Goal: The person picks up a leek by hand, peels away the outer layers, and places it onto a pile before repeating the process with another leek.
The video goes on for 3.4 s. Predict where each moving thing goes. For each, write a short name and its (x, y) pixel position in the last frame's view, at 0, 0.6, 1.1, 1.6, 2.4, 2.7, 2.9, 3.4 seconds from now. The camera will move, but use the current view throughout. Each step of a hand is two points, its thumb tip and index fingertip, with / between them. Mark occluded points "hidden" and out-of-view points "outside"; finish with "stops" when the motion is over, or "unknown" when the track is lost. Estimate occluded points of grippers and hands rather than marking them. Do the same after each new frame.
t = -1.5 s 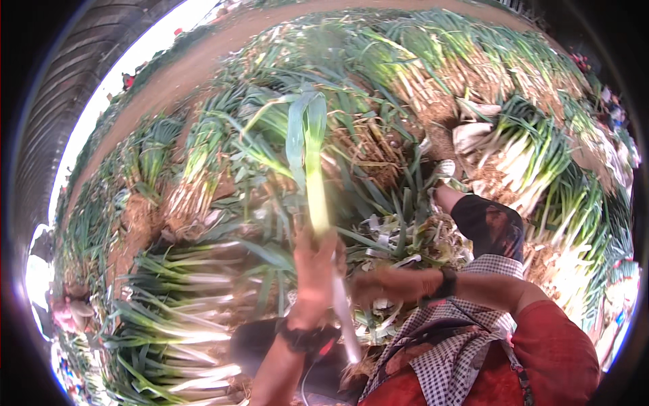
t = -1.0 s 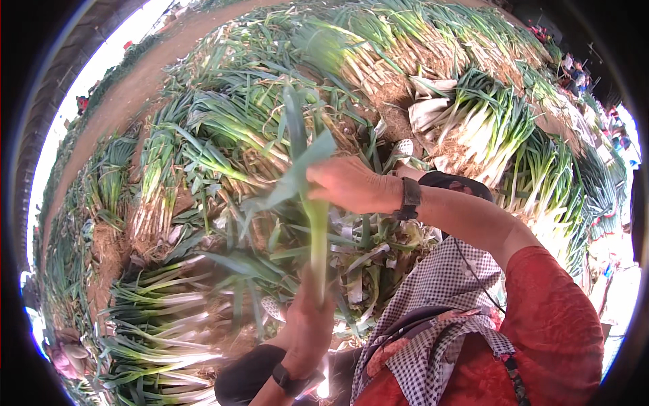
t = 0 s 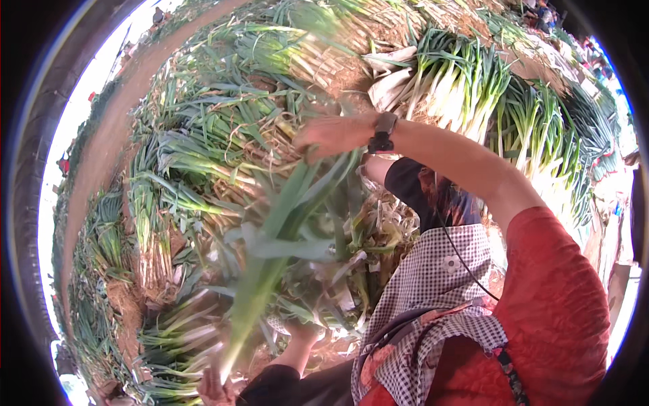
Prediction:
peeled leek with white stalk: (256, 284) (236, 310) (243, 344) outside hidden hidden hidden hidden
unpeeled leek with brownish stalk: (205, 209) (205, 209) (205, 209) (205, 209) (205, 209) (218, 212) (211, 233) (251, 273)
left hand: (224, 375)/(214, 357) (223, 384)/(211, 368) (235, 387)/(222, 369) outside (233, 312)/(235, 305) (230, 305)/(235, 297) (229, 301)/(234, 295) (221, 273)/(233, 273)
right hand: (305, 154)/(285, 137) (355, 106)/(359, 106) (312, 187)/(304, 179) (348, 179)/(342, 180) (254, 218)/(256, 215) (264, 233)/(270, 226) (264, 244)/(272, 235) (316, 281)/(316, 268)

